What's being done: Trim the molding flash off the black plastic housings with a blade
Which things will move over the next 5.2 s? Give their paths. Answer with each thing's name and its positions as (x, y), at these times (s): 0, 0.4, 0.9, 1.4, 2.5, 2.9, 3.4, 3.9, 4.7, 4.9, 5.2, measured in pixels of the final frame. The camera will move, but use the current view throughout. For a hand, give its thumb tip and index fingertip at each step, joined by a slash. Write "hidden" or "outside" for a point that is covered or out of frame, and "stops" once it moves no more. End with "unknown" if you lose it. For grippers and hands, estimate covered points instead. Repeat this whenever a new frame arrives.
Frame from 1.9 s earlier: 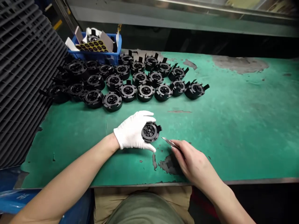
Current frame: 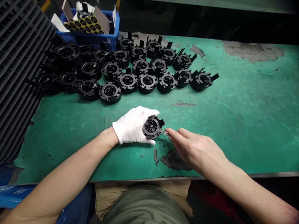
black round plastic housing: hidden (152, 127) (158, 133) (158, 134) (158, 135) (157, 134) (158, 135) (159, 135) (159, 136) (159, 135) (160, 131)
metal trimming knife: (166, 133) (166, 132) (173, 143) (170, 144) (178, 142) (176, 146) (176, 144) (172, 146) (174, 145) (184, 140) (187, 131)
right hand: (176, 139)/(168, 131) (174, 137)/(168, 130) (178, 151)/(171, 138) (177, 151)/(171, 142) (182, 150)/(178, 138) (176, 147)/(167, 135) (179, 148)/(175, 148) (176, 150)/(174, 146) (176, 150)/(172, 148) (181, 145)/(179, 138) (185, 138)/(185, 123)

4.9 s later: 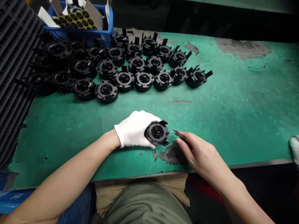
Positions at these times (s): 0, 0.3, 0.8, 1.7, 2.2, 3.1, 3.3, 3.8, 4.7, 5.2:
black round plastic housing: (157, 133) (158, 128) (154, 129) (158, 120) (157, 125) (155, 128) (156, 129) (156, 129) (153, 131) (152, 131)
metal trimming knife: (181, 136) (184, 127) (200, 136) (200, 136) (200, 136) (191, 130) (190, 136) (189, 131) (180, 139) (178, 138)
left hand: (156, 147)/(162, 123) (159, 135)/(156, 118) (134, 96)/(136, 106) (146, 116)/(153, 105) (138, 107)/(145, 98) (159, 152)/(160, 117) (162, 151)/(160, 112) (160, 147)/(161, 115) (154, 148)/(156, 118) (154, 149)/(157, 118)
right hand: (178, 141)/(176, 134) (181, 134)/(182, 120) (159, 140)/(168, 115) (154, 131)/(170, 99) (157, 134)/(166, 110) (189, 132)/(190, 131) (187, 140)/(185, 133) (186, 138)/(180, 127) (185, 154)/(173, 139) (175, 145)/(170, 137)

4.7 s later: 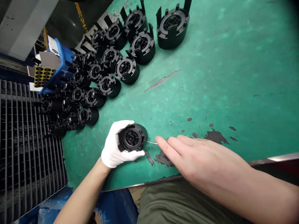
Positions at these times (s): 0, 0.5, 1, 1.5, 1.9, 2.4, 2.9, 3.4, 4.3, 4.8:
right hand: (183, 154)/(159, 140) (170, 143)/(161, 135) (172, 145)/(158, 135) (173, 144)/(159, 135) (181, 147)/(159, 135) (184, 147)/(159, 134) (182, 148)/(159, 134) (183, 150)/(160, 136) (170, 141)/(159, 139) (173, 151)/(159, 140)

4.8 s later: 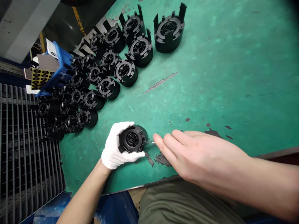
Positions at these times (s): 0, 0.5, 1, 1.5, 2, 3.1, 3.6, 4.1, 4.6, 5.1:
black round plastic housing: (133, 139) (133, 139) (133, 139) (133, 139) (132, 139) (138, 148) (139, 147) (140, 147) stops
metal trimming knife: (152, 142) (155, 142) (152, 140) (153, 141) (157, 128) (155, 138) (148, 144) (141, 141) (137, 146) (143, 153)
left hand: (146, 155)/(130, 124) (146, 155)/(130, 124) (146, 155)/(130, 124) (146, 155)/(131, 124) (145, 153)/(128, 124) (146, 154)/(135, 133) (146, 153)/(138, 149) (147, 152)/(140, 148) stops
right hand: (173, 151)/(159, 140) (177, 145)/(158, 137) (178, 146)/(157, 135) (179, 149)/(164, 144) (158, 131)/(157, 140) (155, 141)/(140, 127) (154, 147)/(142, 140) (162, 148)/(142, 141) (164, 153)/(142, 145) (163, 158)/(143, 152)

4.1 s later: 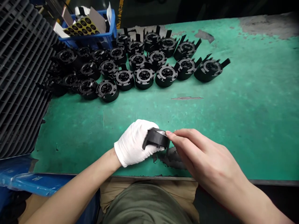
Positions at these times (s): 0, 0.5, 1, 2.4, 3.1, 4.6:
metal trimming knife: (165, 134) (164, 136) (166, 144) (164, 135) (162, 143) (171, 134)
right hand: (184, 146)/(170, 134) (193, 149)/(171, 137) (184, 154)/(170, 143) (188, 151)/(169, 138) (187, 152)/(169, 140) (177, 139)/(169, 129)

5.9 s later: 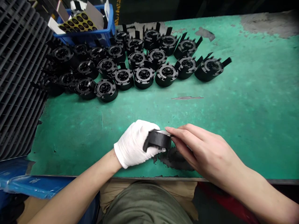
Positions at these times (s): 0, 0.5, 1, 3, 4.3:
black round plastic housing: (158, 140) (158, 140) (157, 140) outside hidden
left hand: (164, 146)/(157, 140) (165, 147)/(155, 144) (164, 145)/(156, 143) outside (25, 169)/(22, 165)
right hand: (175, 139)/(168, 132) (182, 141)/(170, 130) (191, 144)/(172, 131) unknown

